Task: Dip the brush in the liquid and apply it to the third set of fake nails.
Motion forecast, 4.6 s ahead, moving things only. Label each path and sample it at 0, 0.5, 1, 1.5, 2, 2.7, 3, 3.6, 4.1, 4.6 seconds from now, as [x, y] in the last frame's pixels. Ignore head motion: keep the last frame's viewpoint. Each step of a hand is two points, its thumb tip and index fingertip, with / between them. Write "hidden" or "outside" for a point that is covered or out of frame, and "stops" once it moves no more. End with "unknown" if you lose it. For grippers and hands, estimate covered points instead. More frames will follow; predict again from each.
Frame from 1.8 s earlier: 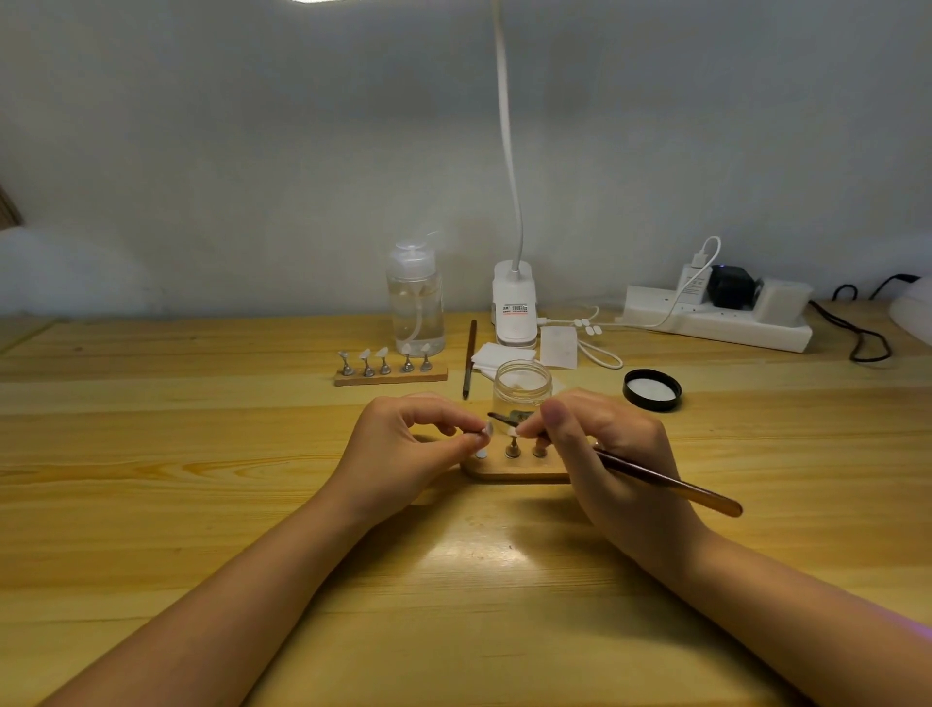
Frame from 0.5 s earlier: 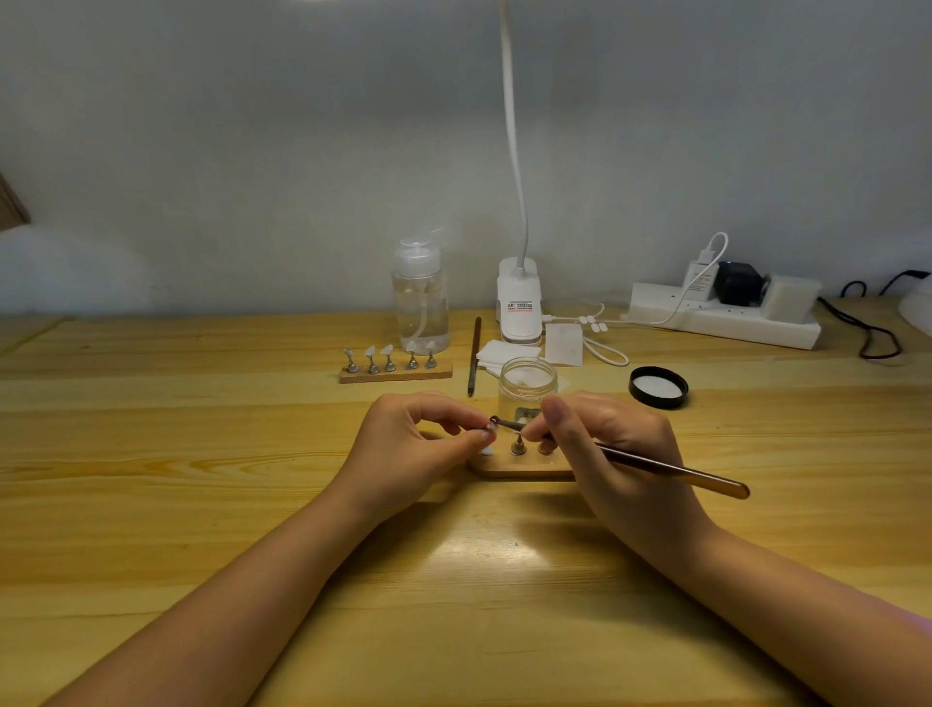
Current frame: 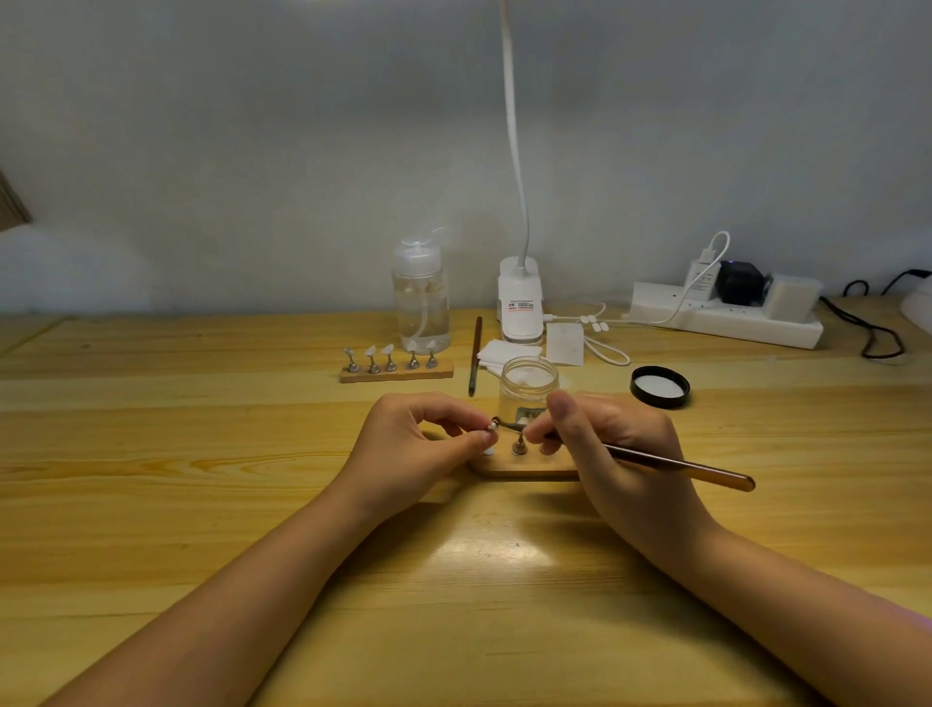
copper-handled nail brush: [626, 453] [641, 451] [629, 465] [636, 456] [625, 465] [621, 459] [625, 463] [632, 463] [646, 465] [655, 459]
right hand: [558, 399]/[522, 425] [572, 393]/[534, 428] [564, 403]/[522, 442] [566, 395]/[528, 434] [549, 409]/[516, 442] [547, 404]/[512, 431] [552, 408]/[520, 430] [558, 405]/[526, 443] [574, 395]/[534, 451] [578, 387]/[541, 443]

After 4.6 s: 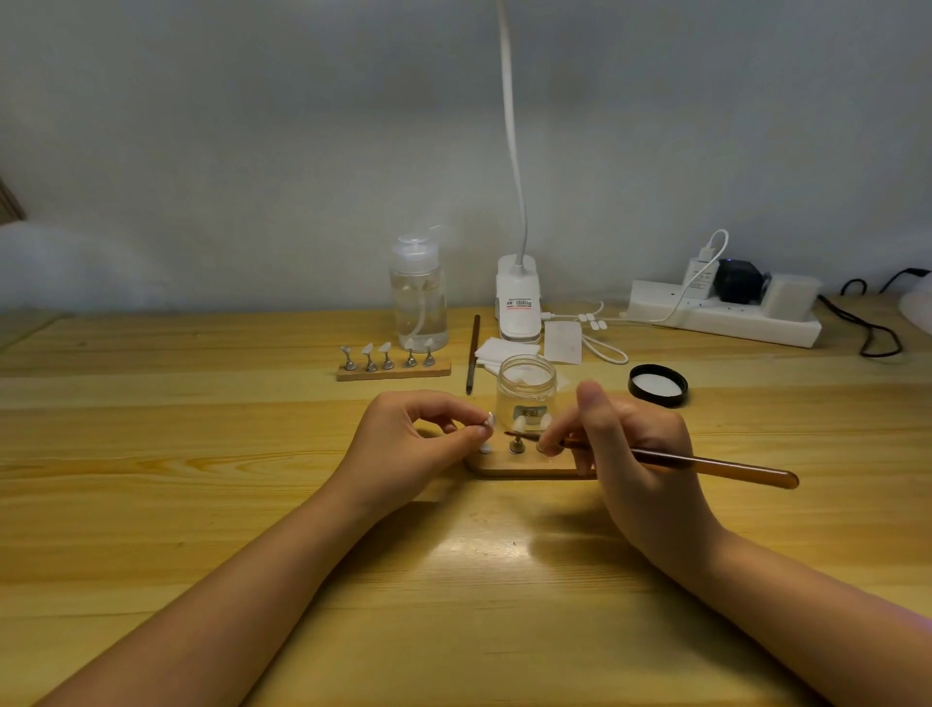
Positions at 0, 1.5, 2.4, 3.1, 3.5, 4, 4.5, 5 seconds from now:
copper-handled nail brush: [652, 458] [669, 440] [679, 439] [655, 306] [573, 305] [598, 298] [631, 301] [682, 319]
fake nail on small metal stand: [486, 423] [484, 432] hidden [486, 444] stops
fake nail on small metal stand: [517, 439] [517, 439] [521, 435] [468, 362] [475, 375] [486, 387] [496, 392] [495, 392]
left hand: [490, 427]/[500, 416] [507, 444]/[508, 421] [524, 438]/[530, 433] [482, 380]/[486, 349] [490, 386]/[494, 369] [497, 401]/[501, 385] [500, 408]/[508, 387] [501, 404]/[511, 388]
right hand: [576, 385]/[539, 441] [613, 371]/[559, 417] [620, 365]/[569, 408] [570, 272]/[580, 323] [495, 325]/[541, 338] [525, 289]/[568, 318] [558, 291]/[592, 321] [618, 261]/[592, 302]

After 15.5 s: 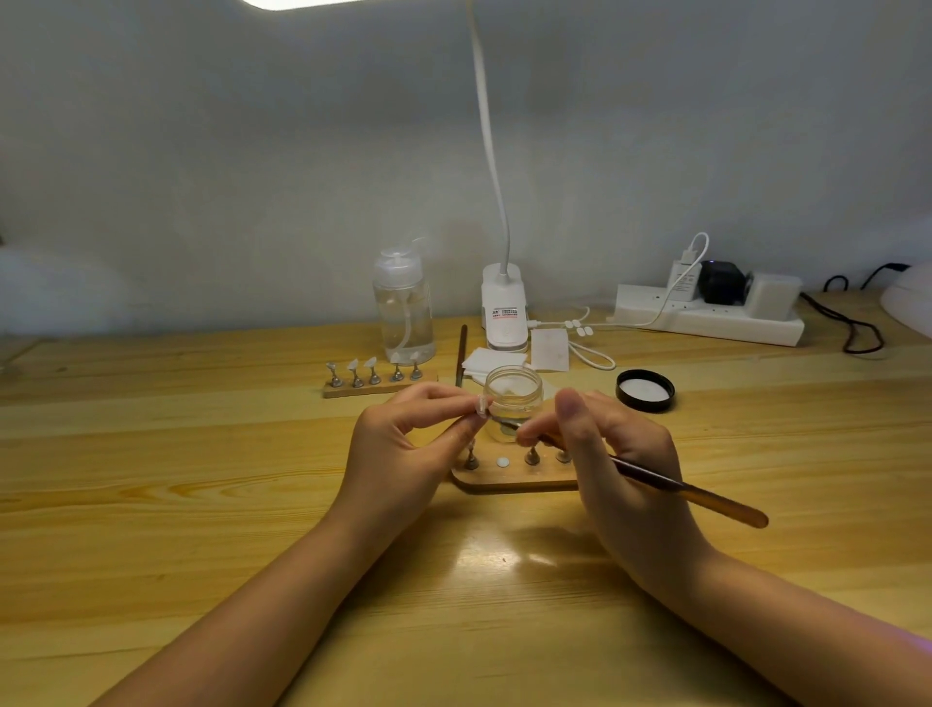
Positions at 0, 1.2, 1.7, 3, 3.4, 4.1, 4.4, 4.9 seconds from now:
copper-handled nail brush: [629, 469] [622, 465] [643, 468] [651, 460] [633, 461] [660, 461] [663, 462] [653, 459]
right hand: [568, 396]/[519, 433] [573, 390]/[516, 425] [575, 387]/[527, 439] [602, 383]/[544, 417] [566, 379]/[525, 418] [601, 382]/[547, 434] [604, 384]/[550, 441] [600, 381]/[540, 428]

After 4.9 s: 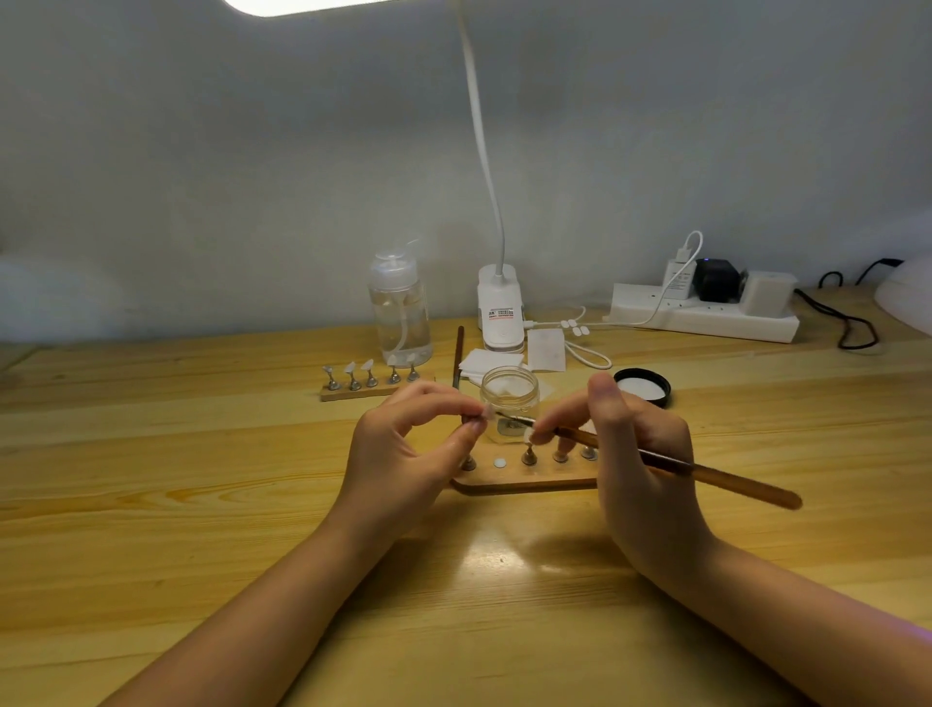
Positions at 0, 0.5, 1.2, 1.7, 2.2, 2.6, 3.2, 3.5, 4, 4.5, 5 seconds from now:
copper-handled nail brush: [648, 458] [631, 454] [651, 454] [637, 451] [656, 449] [636, 460] [638, 471] [629, 467] [636, 469] [641, 470] [631, 461]
left hand: [489, 420]/[501, 397] [483, 427]/[495, 407] [486, 422]/[499, 402] [484, 425]/[497, 405] [485, 425]/[492, 404] [482, 423]/[486, 405] [477, 427]/[486, 411] [483, 423]/[489, 404] [486, 422]/[491, 404] [484, 425]/[489, 409] [488, 423]/[498, 402]
right hand: [594, 381]/[536, 429] [575, 379]/[526, 423] [600, 379]/[536, 426] [586, 369]/[526, 413] [612, 377]/[546, 424] [582, 378]/[532, 416] [569, 389]/[522, 444] [574, 393]/[521, 434] [567, 394]/[519, 446] [574, 396]/[522, 457] [572, 385]/[522, 421]

